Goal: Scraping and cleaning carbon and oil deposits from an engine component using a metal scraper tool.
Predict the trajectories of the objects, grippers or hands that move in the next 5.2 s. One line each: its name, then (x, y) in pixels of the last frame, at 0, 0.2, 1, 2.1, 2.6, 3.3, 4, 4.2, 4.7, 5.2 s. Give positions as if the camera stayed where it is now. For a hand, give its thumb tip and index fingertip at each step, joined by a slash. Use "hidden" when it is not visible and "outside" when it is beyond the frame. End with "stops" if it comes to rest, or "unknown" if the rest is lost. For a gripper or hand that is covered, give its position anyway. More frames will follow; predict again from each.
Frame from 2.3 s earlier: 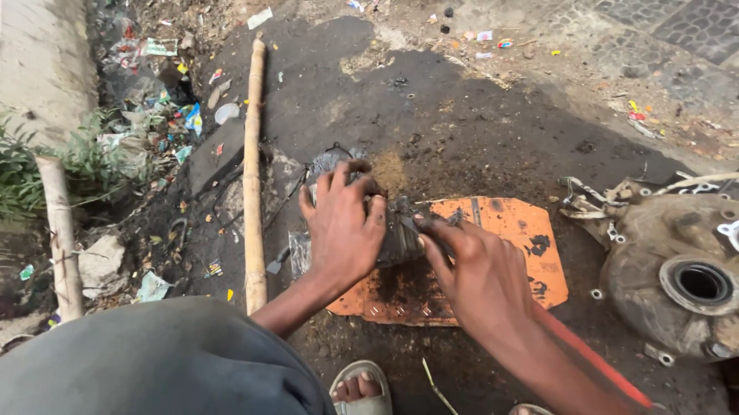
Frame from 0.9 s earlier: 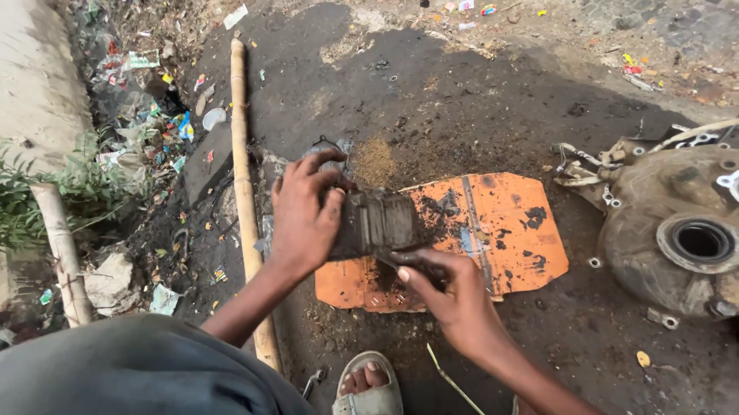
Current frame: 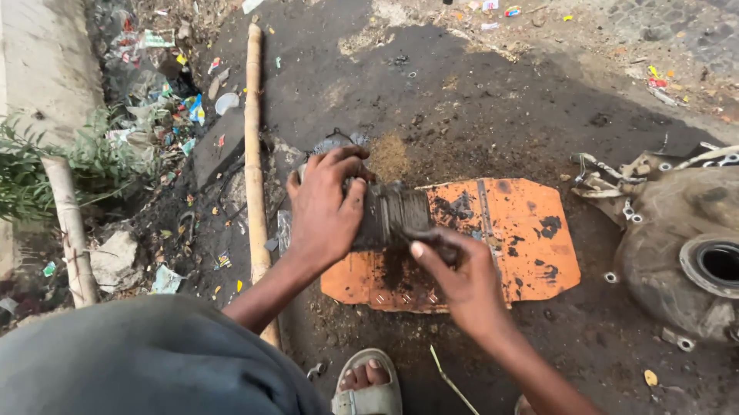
greasy black engine cylinder head: (372, 216) (368, 218) (373, 222) (377, 218) (376, 217) (379, 222) (389, 223) (387, 223) (391, 225) (394, 224)
long red metal scraper blade: (453, 256) (519, 315) (485, 308) (444, 291) (518, 300) (451, 292) (537, 336) (543, 338) (539, 339) (499, 269)
left hand: (359, 182)/(364, 179) (355, 181)/(360, 177) (361, 185)/(371, 183) (370, 177)/(379, 182) (370, 177)/(379, 177) (371, 180)/(381, 183) (381, 183)/(382, 174) (373, 182)/(371, 168) (374, 181)/(374, 167) (402, 187)/(397, 145)
right hand: (417, 257)/(411, 239) (415, 256)/(416, 233) (412, 277)/(411, 261) (413, 277)/(415, 258) (431, 269)/(434, 246) (417, 278)/(415, 264) (429, 276)/(436, 255) (430, 277)/(435, 249) (429, 277)/(435, 254) (462, 265)/(455, 239)

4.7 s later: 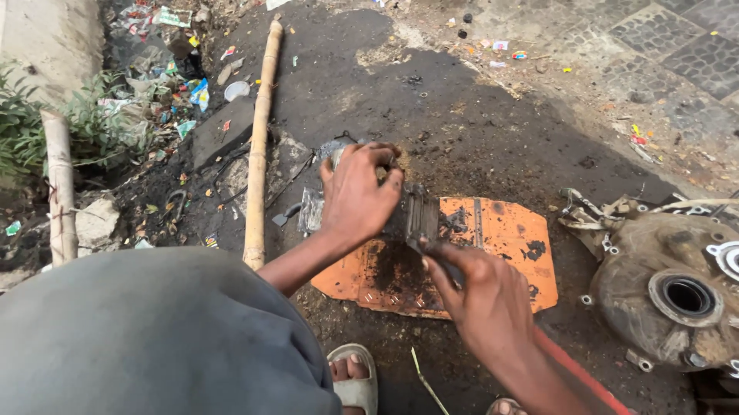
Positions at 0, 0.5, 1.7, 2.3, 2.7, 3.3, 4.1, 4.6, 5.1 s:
greasy black engine cylinder head: (401, 216) (409, 211) (415, 199) (408, 213) (403, 216) (402, 217) (409, 218) (407, 211) (408, 208)
long red metal scraper blade: (525, 326) (496, 264) (490, 249) (554, 300) (541, 300) (536, 298) (545, 300) (559, 302) (531, 312)
left hand: (392, 172)/(392, 161) (424, 177)/(421, 142) (424, 176)/(405, 168) (424, 191)/(411, 180) (418, 191)/(406, 183) (417, 193)/(404, 184) (422, 189)/(410, 181) (420, 183)/(410, 177) (420, 183)/(413, 175)
right hand: (433, 264)/(440, 245) (463, 258)/(458, 234) (458, 239)/(450, 225) (476, 239)/(484, 209) (467, 241)/(474, 204) (458, 244)/(460, 210) (465, 253)/(469, 229) (468, 250)/(468, 228) (459, 262)/(463, 233)

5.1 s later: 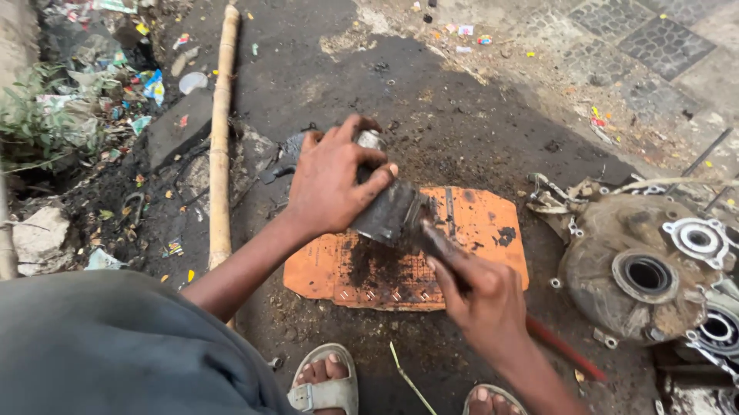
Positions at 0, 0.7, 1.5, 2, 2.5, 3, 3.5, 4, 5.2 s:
greasy black engine cylinder head: (381, 203) (377, 206) (385, 204) (359, 200) (367, 219) (393, 202) (396, 200) (396, 204) (389, 221)
long red metal scraper blade: (508, 305) (531, 309) (542, 317) (531, 296) (545, 307) (561, 318) (510, 291) (480, 305) (546, 324)
left hand: (392, 176)/(386, 168) (385, 174)/(382, 167) (389, 173)/(379, 164) (374, 172)/(366, 156) (365, 187)/(363, 174) (406, 170)/(394, 159) (405, 172)/(395, 163) (406, 175)/(395, 168) (396, 191)/(387, 180)
right hand: (435, 257)/(438, 227) (440, 251)/(441, 229) (437, 246)/(443, 231) (429, 255)/(437, 243) (472, 271)/(471, 268) (450, 276)/(452, 249) (440, 249)/(442, 229) (452, 245)/(441, 244) (491, 256)/(499, 296)

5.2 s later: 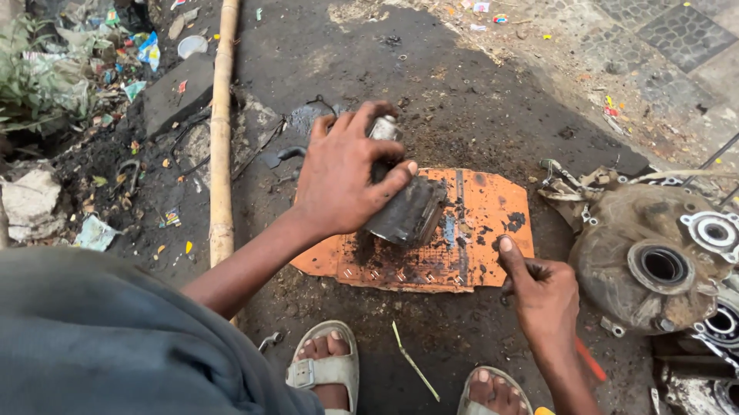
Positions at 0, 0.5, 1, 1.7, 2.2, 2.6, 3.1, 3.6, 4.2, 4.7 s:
long red metal scraper blade: (557, 318) (530, 292) (515, 267) (527, 290) (583, 272) (569, 284) (600, 262) (586, 275) (558, 282) (516, 273)
right hand: (503, 245)/(507, 287) (498, 261)/(498, 276) (448, 210)/(455, 214) (436, 233)/(449, 241) (453, 205)/(461, 174) (447, 228)/(455, 205) (454, 198)/(466, 174) (452, 222)/(456, 205) (443, 232)/(450, 214) (444, 224)/(451, 212)

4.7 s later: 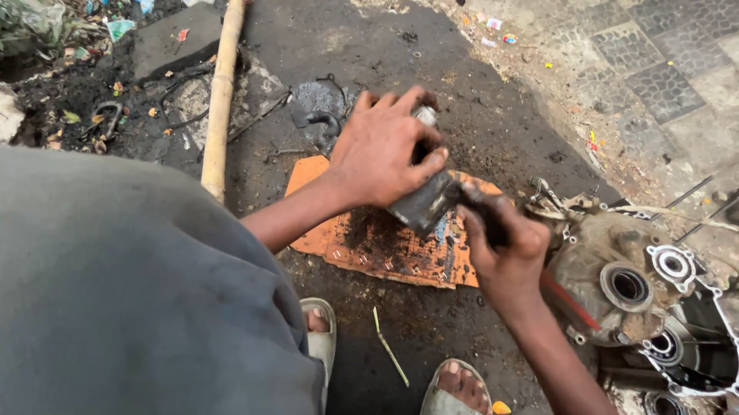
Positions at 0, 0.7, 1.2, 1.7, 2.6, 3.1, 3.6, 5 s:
greasy black engine cylinder head: (416, 191) (417, 186) (416, 184) (416, 172) (426, 160) (424, 161) (426, 159) (432, 158)
long red metal scraper blade: (525, 264) (508, 265) (500, 269) (527, 286) (499, 226) (501, 212) (501, 213) (514, 211)
left hand: (441, 162)/(436, 148) (446, 153)/(436, 140) (443, 152)/(434, 137) (439, 137)/(429, 131) (435, 128)/(421, 124) (431, 129)/(417, 125) (435, 129)/(420, 123) (444, 122)/(430, 119)
right hand: (462, 211)/(470, 201) (453, 213)/(461, 201) (453, 213)/(462, 200) (460, 213)/(460, 190) (467, 209)/(464, 208) (467, 198)/(464, 201) (471, 191)/(467, 186) (472, 177)/(485, 163)

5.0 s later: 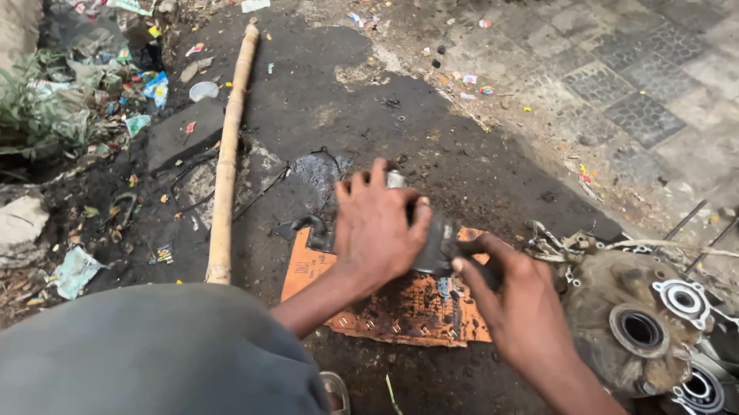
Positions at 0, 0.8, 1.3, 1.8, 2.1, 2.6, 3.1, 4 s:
greasy black engine cylinder head: (418, 234) (428, 244) (422, 237) (412, 247) (408, 249) (405, 257) (411, 255) (425, 257)
long red metal scraper blade: (502, 282) (620, 340) (646, 343) (623, 327) (613, 324) (597, 298) (617, 328) (566, 330)
left hand: (424, 202)/(412, 197) (437, 213)/(420, 206) (436, 208)/(417, 207) (430, 210)/(420, 205) (427, 214)/(424, 201) (428, 219)/(422, 174) (428, 215)/(424, 170) (425, 232)/(435, 187)
right hand: (456, 253)/(468, 235) (480, 217)/(488, 207) (487, 233)/(498, 222) (471, 247)/(480, 226) (466, 258)/(474, 237) (463, 262)/(479, 235) (461, 245)/(475, 226) (509, 310)/(488, 265)

